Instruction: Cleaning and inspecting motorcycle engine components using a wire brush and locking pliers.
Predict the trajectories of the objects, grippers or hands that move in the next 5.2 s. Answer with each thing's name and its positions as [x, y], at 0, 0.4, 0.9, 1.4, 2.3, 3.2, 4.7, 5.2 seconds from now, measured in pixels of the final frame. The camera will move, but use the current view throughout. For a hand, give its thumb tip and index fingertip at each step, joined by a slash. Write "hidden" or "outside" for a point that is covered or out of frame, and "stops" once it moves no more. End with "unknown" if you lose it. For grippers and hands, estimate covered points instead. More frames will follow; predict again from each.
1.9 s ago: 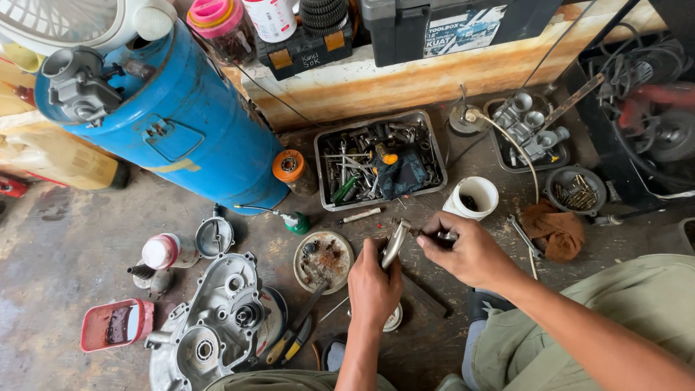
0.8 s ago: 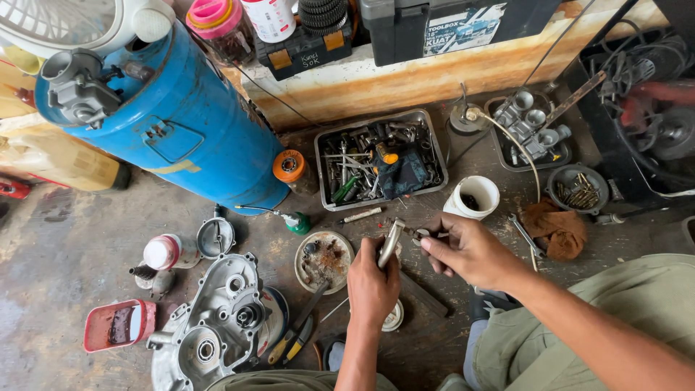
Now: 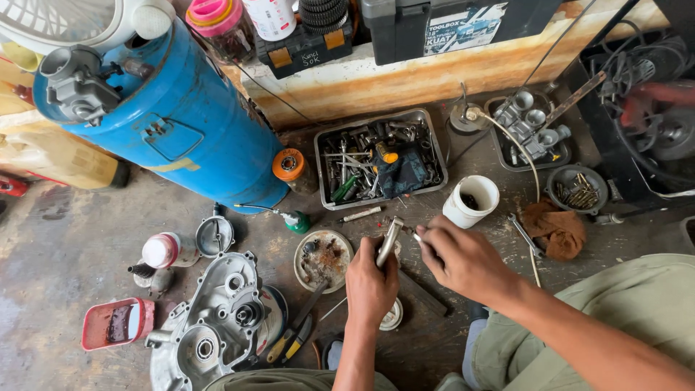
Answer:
silver locking pliers: [388, 243] [393, 246] [393, 247] [391, 245] [397, 246] [396, 244] [397, 248] [400, 250]
small metal rocker arm: [428, 243] [429, 242] [432, 240] [436, 237] [442, 239] [440, 239] stops
left hand: [389, 257]/[381, 243] [390, 258]/[383, 241] [390, 262]/[380, 243] [387, 261]/[377, 242] [394, 261]/[385, 243] [400, 258]/[392, 251] [414, 261]/[406, 252] [418, 261]/[410, 240]
right hand: [424, 244]/[425, 238] [428, 249]/[430, 254] [416, 259]/[422, 222] [427, 250]/[425, 236] [426, 242]/[428, 242] [424, 249]/[427, 233] [422, 244]/[426, 229] [425, 246]/[424, 225]

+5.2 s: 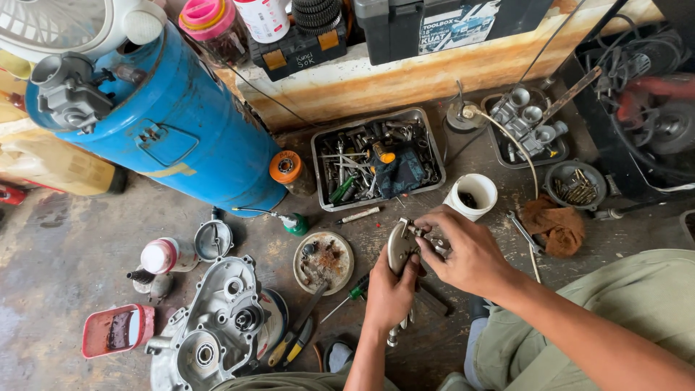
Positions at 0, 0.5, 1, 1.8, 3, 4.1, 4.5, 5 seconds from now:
silver locking pliers: [399, 248] [399, 249] [400, 249] [400, 249] [383, 240] [369, 241] [368, 237] [383, 243]
small metal rocker arm: [435, 241] [436, 241] [438, 239] [468, 219] [448, 226] [419, 251] [430, 228] [411, 223]
left hand: [416, 258]/[408, 238] [417, 260]/[412, 243] [417, 259]/[413, 245] [418, 261]/[419, 262] [398, 249]/[391, 255] [380, 257]/[367, 240] [377, 253]/[368, 238] [397, 260]/[389, 235]
right hand: [423, 243]/[422, 222] [417, 244]/[421, 231] [421, 242]/[426, 229] [439, 217]/[443, 205] [431, 233]/[425, 220] [420, 254]/[419, 249] [427, 233]/[431, 229] [414, 239]/[401, 205]

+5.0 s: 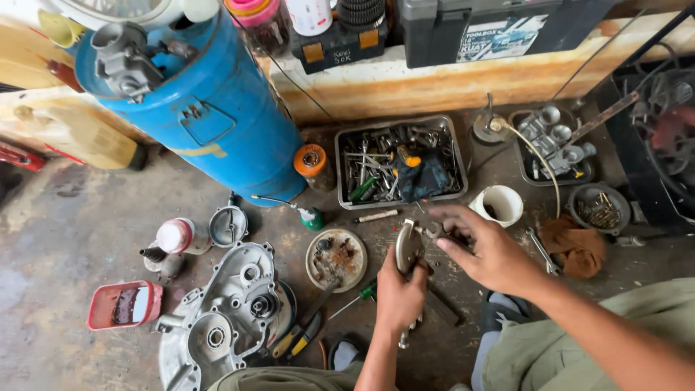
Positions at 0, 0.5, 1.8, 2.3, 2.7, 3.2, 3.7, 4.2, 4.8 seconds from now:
small metal rocker arm: [441, 231] [435, 237] [460, 237] [456, 236] [456, 237] [453, 240] stops
left hand: [420, 267]/[414, 242] [430, 265]/[431, 253] [415, 269]/[409, 247] stops
right hand: [442, 248]/[433, 212] [433, 255]/[427, 226] [435, 240]/[437, 241] [433, 245]/[433, 234] [434, 243]/[432, 240] [436, 248]/[436, 232] [434, 246]/[432, 228] [435, 247]/[434, 236] [432, 245]/[435, 241]

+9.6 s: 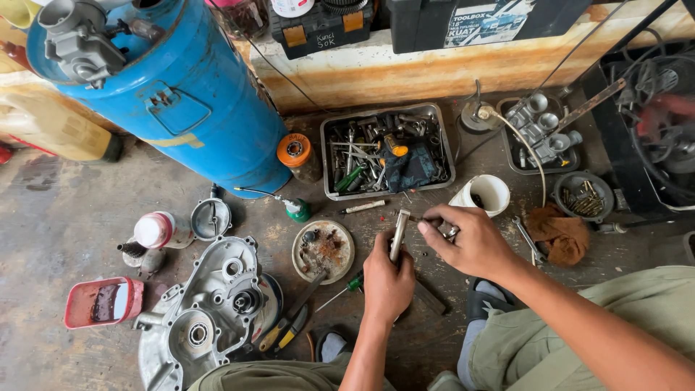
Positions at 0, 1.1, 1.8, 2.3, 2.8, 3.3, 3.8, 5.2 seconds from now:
silver locking pliers: [399, 236] [395, 234] [397, 234] [395, 234] [396, 234] [375, 225] [364, 224] [386, 231]
dark flat sharpening stone: [429, 298] [429, 298] [429, 298] [429, 298] [429, 298] [429, 298] [429, 298] [420, 196]
left hand: [404, 256]/[396, 235] [402, 256]/[395, 234] [404, 253]/[398, 234] [402, 250]/[396, 234] [403, 251]/[397, 234] [385, 242]/[379, 232] [376, 240]/[371, 227] [394, 240]/[393, 244]
right hand: [424, 231]/[424, 224] [421, 227]/[422, 226] [423, 229]/[422, 217] [425, 231]/[422, 220] [424, 232]/[422, 216] [444, 254]/[439, 242] [448, 250]/[447, 238] [450, 204]/[434, 177]

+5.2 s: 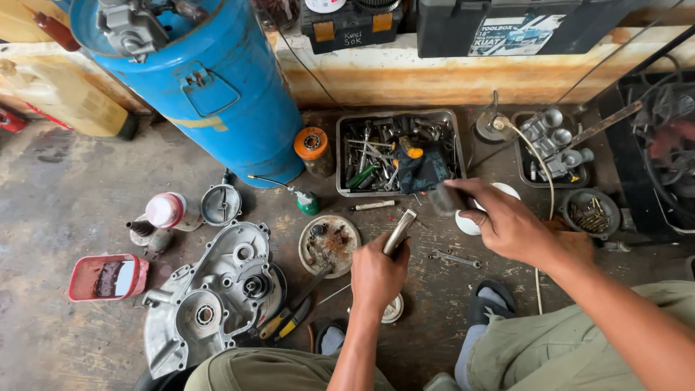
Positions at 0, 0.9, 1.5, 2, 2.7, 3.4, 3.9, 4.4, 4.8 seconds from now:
dark flat sharpening stone: [447, 199] [441, 217] [437, 216] [444, 209] [437, 208] [422, 205] [425, 228] [419, 233] [430, 239]
left hand: [406, 243]/[404, 246] [402, 248]/[396, 242] [403, 244]/[400, 243] [402, 249]/[395, 244] [403, 249]/[397, 242] [408, 258]/[390, 221] [410, 258]/[387, 227] [408, 253]/[389, 223] [400, 261]/[381, 235]
right hand: [464, 210]/[450, 183] [475, 201]/[437, 190] [468, 218]/[431, 200] [471, 201]/[444, 189] [471, 205]/[434, 192] [423, 236]/[434, 210] [425, 252]/[431, 235] [412, 260]/[413, 227] [426, 254]/[432, 237]

